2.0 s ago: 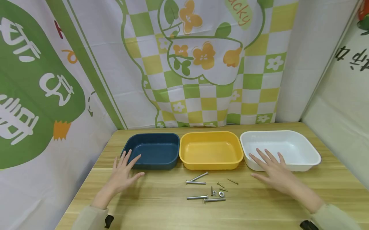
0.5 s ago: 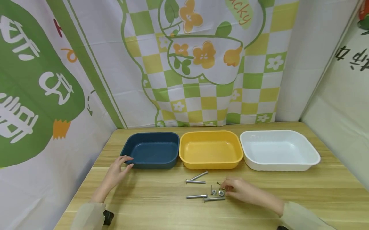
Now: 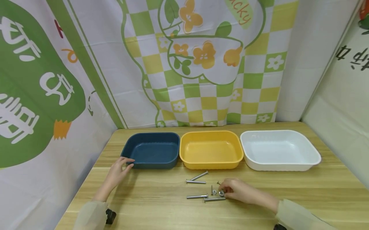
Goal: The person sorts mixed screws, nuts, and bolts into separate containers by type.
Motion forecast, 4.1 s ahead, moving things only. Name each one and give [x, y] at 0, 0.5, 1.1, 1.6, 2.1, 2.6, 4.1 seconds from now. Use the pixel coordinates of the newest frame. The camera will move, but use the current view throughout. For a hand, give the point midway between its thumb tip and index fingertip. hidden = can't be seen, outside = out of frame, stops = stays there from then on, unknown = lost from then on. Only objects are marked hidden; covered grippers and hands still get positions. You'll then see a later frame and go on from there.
large silver nut: [221, 193] [221, 193] [219, 191] [215, 185] [209, 181] [201, 175] [173, 155]
right hand: [223, 192] [222, 193] [221, 191] [218, 185] [210, 180] [202, 174] [174, 155]

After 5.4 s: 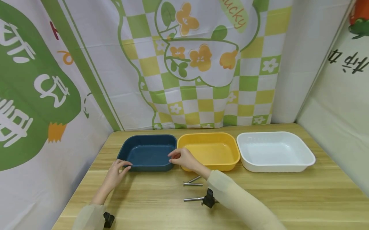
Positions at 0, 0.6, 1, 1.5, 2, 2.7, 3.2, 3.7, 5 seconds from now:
right hand: [172, 158] [178, 165] [187, 172] [199, 179] [207, 184] [213, 191] stops

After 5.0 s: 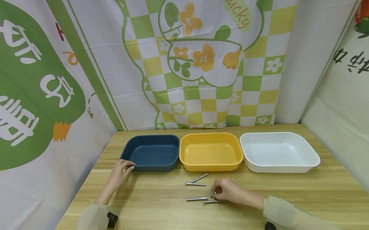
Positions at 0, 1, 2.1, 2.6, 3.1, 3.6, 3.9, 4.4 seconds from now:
small silver nut: [214, 194] [202, 184] [185, 171] [179, 166] [175, 163] [172, 160] [169, 159] [168, 158]
right hand: [216, 193] [204, 183] [187, 172] [182, 167] [178, 163] [173, 161] [171, 159] [170, 158]

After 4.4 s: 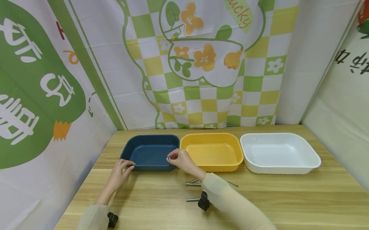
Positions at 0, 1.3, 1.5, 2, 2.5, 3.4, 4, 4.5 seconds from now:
small silver nut: [168, 158] [156, 162] stops
left hand: [138, 165] [144, 163] [149, 162] [161, 160] [174, 160] [188, 163] stops
right hand: [170, 159] [192, 164] [196, 167] [207, 174] [214, 184] [219, 198] [219, 201] [218, 201]

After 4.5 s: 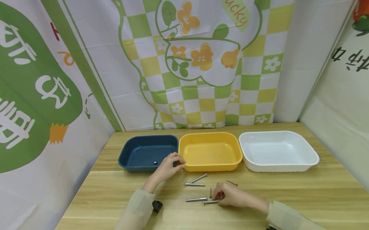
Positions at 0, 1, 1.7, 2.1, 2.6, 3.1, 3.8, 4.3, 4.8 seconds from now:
long silver bolt: [214, 202] [214, 201] [214, 194] [214, 189] [215, 180] [214, 170] [215, 160] [215, 155] [216, 154]
right hand: [217, 201] [217, 200] [218, 193] [218, 188] [219, 179] [218, 170] [218, 161] [219, 156] [220, 154]

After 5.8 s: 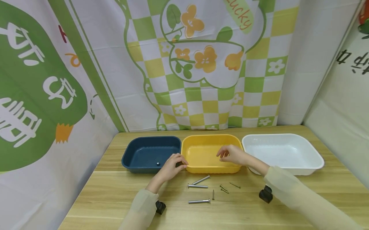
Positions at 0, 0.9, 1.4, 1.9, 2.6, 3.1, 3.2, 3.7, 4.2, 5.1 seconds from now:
right hand: [221, 157] [216, 166] [213, 173] [209, 180] [205, 189] [202, 194] [202, 196] [201, 199] stops

